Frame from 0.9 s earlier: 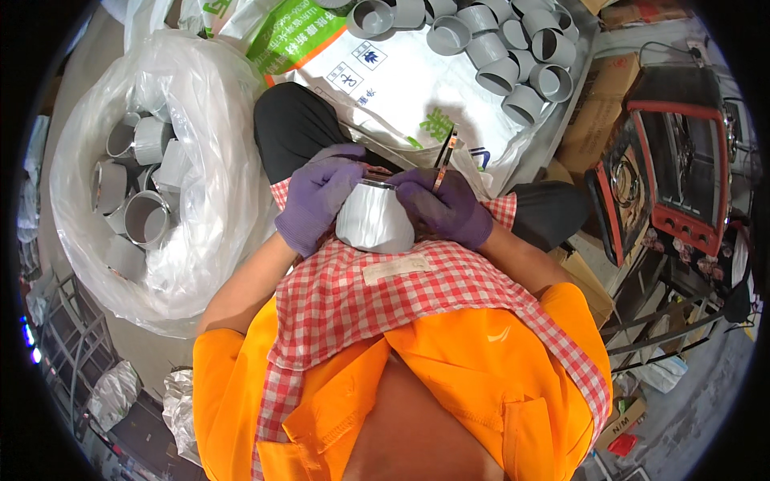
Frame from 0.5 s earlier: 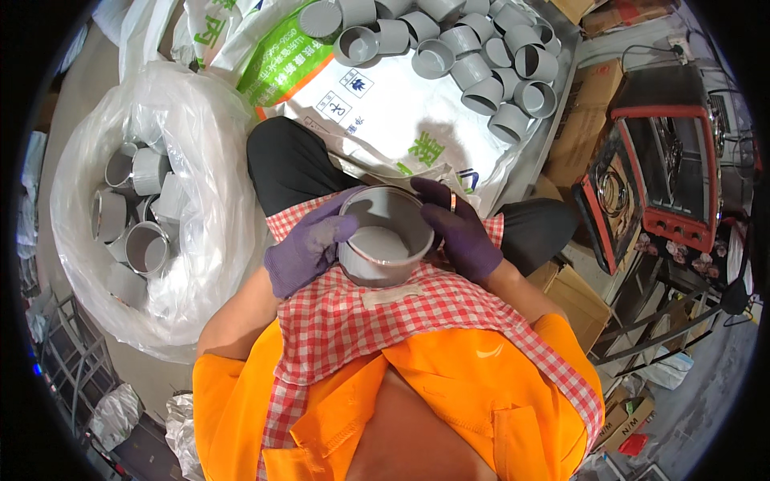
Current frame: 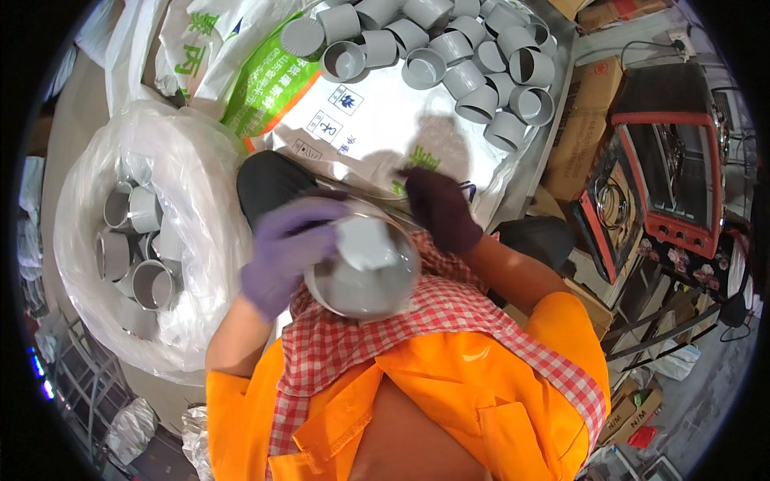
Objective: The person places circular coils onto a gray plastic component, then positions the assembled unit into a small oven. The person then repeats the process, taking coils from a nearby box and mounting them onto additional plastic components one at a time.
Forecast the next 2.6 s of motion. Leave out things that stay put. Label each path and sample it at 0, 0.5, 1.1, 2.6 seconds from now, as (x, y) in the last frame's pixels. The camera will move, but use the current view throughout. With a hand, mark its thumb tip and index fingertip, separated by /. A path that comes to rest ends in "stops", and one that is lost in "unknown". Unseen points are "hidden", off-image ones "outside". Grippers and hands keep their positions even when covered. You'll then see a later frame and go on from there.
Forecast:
gray plastic cup-shaped component: (363, 265) (237, 275) (139, 280) (139, 280)
gray plastic cup-shaped component: (476, 103) (479, 107) (381, 279) (285, 257)
small orange and black knife: (402, 174) (397, 205) (391, 247) hidden
left hand: (316, 237)/(322, 217) (132, 243)/(102, 236) (369, 261)/(378, 241) (239, 277)/(240, 242)
right hand: (420, 179)/(408, 179) (464, 100)/(471, 102) (401, 260)/(385, 243) (427, 185)/(400, 186)

